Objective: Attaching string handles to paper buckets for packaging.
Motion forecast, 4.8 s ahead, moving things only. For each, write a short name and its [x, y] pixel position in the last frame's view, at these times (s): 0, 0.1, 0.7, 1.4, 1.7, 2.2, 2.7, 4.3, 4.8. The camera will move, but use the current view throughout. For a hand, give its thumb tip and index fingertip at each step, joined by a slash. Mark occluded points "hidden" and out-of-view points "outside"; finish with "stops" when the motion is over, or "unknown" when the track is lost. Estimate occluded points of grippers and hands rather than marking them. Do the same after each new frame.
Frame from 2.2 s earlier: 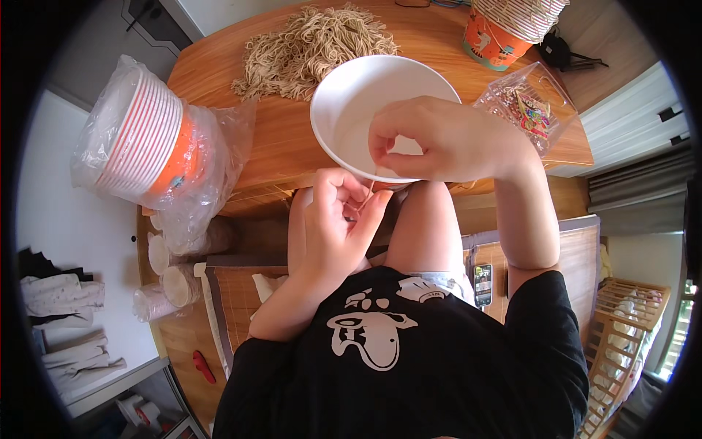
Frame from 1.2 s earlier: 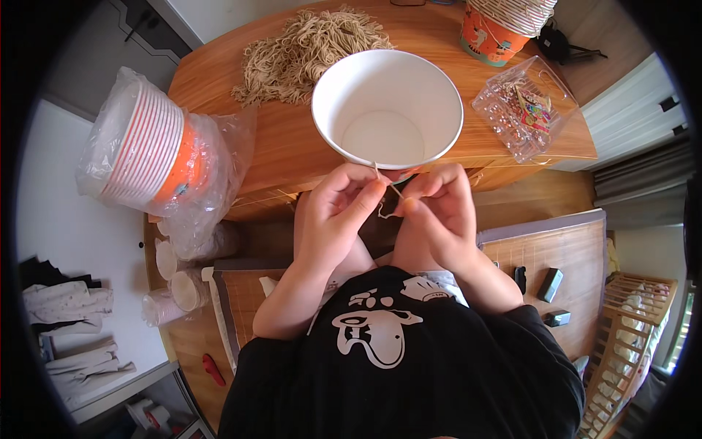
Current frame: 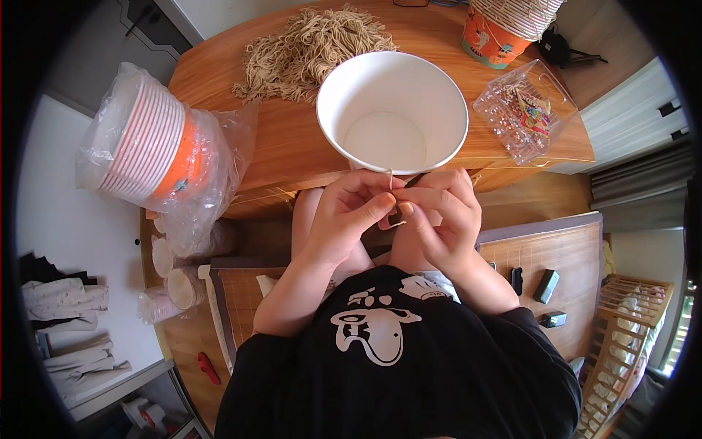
piece of tan twine: [393, 198] [393, 198] [385, 189] [379, 183] [373, 181] [376, 181] [367, 184] [372, 187] [373, 185]
left hand: [386, 196]/[394, 183] [386, 198]/[395, 188] [377, 191]/[377, 180] [368, 189]/[369, 180] [375, 192]/[371, 180] [373, 191]/[368, 181] [371, 197]/[366, 184] stops
right hand: [399, 205]/[402, 198] [400, 203]/[404, 196] [395, 200]/[401, 189] [398, 193]/[387, 178] [394, 184]/[379, 169] [391, 184]/[382, 174] [391, 195]/[371, 182] [383, 185]/[389, 169] [389, 185]/[396, 172]

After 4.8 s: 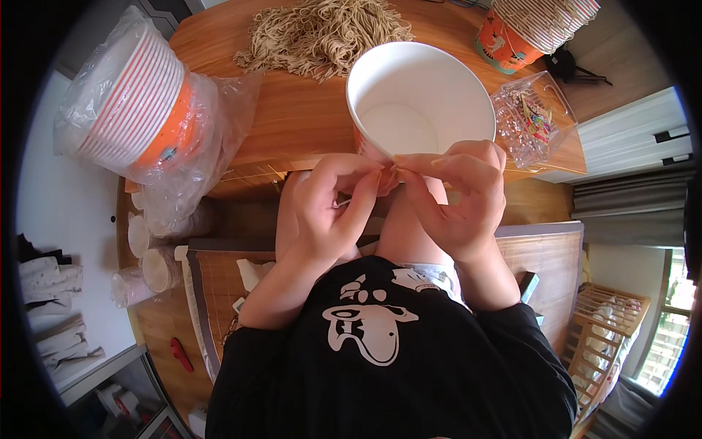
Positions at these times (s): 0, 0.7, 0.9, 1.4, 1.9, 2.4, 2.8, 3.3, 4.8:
orange paper bucket with white interior: [419, 108] [400, 101] [405, 109] [406, 106] [409, 112] [458, 198] [474, 268] [484, 223] [546, 122]
piece of tan twine: [392, 169] [410, 188] [414, 196] [408, 200] [411, 209] [445, 320] [517, 324] [524, 266] [553, 144]
left hand: [382, 178]/[381, 163] [393, 170]/[403, 161] [395, 176]/[403, 169] [404, 190]/[413, 175] [401, 177]/[400, 154] [423, 283]/[426, 294] [440, 365]/[463, 376] [460, 346]/[484, 331] [544, 158]/[547, 131]
right hand: [407, 171]/[426, 157] [423, 203]/[477, 206] [429, 218]/[482, 218] [403, 219]/[436, 202] [422, 257]/[436, 237] [567, 214]/[578, 174] [543, 227]/[547, 203] [534, 179]/[536, 171] [559, 100]/[545, 94]

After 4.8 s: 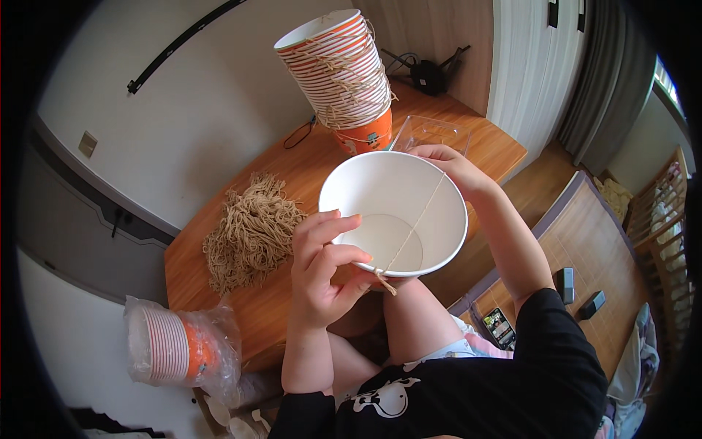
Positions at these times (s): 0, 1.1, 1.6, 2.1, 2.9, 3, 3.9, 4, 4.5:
orange paper bucket with white interior: [393, 215] [409, 249] [403, 222] [402, 209] [391, 215] [392, 216] [382, 220] [378, 215] [358, 227]
piece of tan twine: [415, 225] [444, 265] [434, 235] [434, 223] [432, 223] [434, 224] [386, 194] [379, 178] [374, 200]
left hand: [385, 271]/[364, 256] [421, 318]/[415, 313] [416, 281]/[412, 276] [412, 266]/[410, 258] [428, 267]/[425, 256] [431, 267]/[429, 255] [354, 214]/[338, 202] [350, 206]/[335, 197] [340, 233]/[321, 227]
right hand: [411, 159]/[398, 167] [412, 191]/[404, 187] [405, 172]/[401, 169] [403, 171]/[402, 156] [399, 172]/[392, 167] [400, 174]/[393, 169] [412, 143]/[397, 159] [412, 147]/[395, 157] [409, 148]/[419, 160]

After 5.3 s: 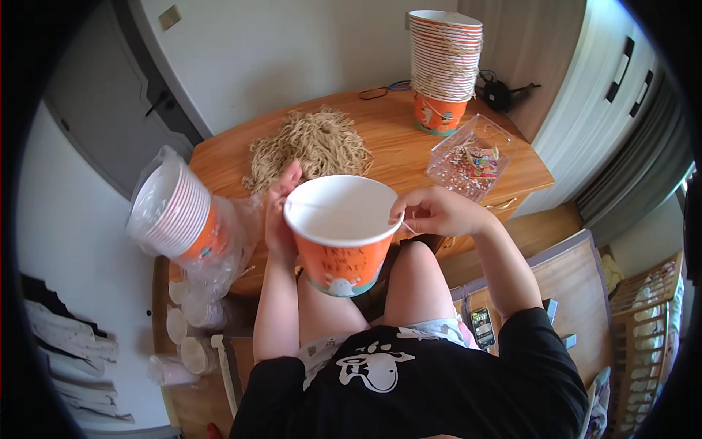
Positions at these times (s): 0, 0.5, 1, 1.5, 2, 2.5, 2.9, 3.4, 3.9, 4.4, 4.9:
orange paper bucket with white interior: [342, 234] [319, 245] [337, 201] stops
piece of tan twine: [347, 215] [334, 214] [326, 193] [343, 216] [357, 226] [365, 218] [369, 212] [379, 211] [374, 212] [370, 213] [359, 216]
left hand: [279, 202]/[290, 184] [339, 276]/[335, 278] [367, 252]/[340, 234] [364, 226]/[317, 221] [379, 294]/[369, 268] [348, 269]/[345, 254] [378, 276]/[368, 270] [365, 277]/[355, 272] [374, 282]/[369, 268] [358, 277]/[357, 263] [344, 271]/[338, 270]
right hand: [404, 227]/[389, 218] [342, 233]/[354, 216] [332, 229]/[345, 214] [351, 258]/[350, 217] [363, 299]/[357, 254] [373, 299]/[373, 257] [366, 286]/[354, 265] [360, 277]/[356, 263] [368, 277]/[366, 268] [371, 269]/[369, 261] [349, 271]/[361, 264]

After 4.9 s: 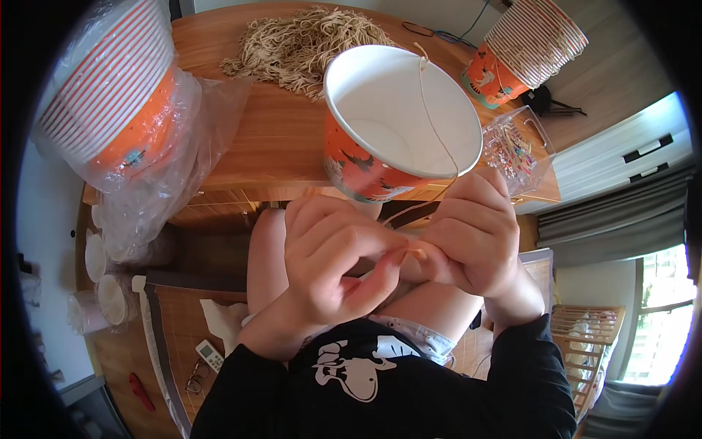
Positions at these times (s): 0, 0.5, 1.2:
piece of tan twine: [454, 167] [453, 162] [447, 181]
left hand: [391, 246]/[391, 244] [366, 189]/[364, 189] [377, 180]/[366, 181]
right hand: [407, 250]/[433, 243] [423, 236]/[451, 228] [402, 155]/[392, 148]

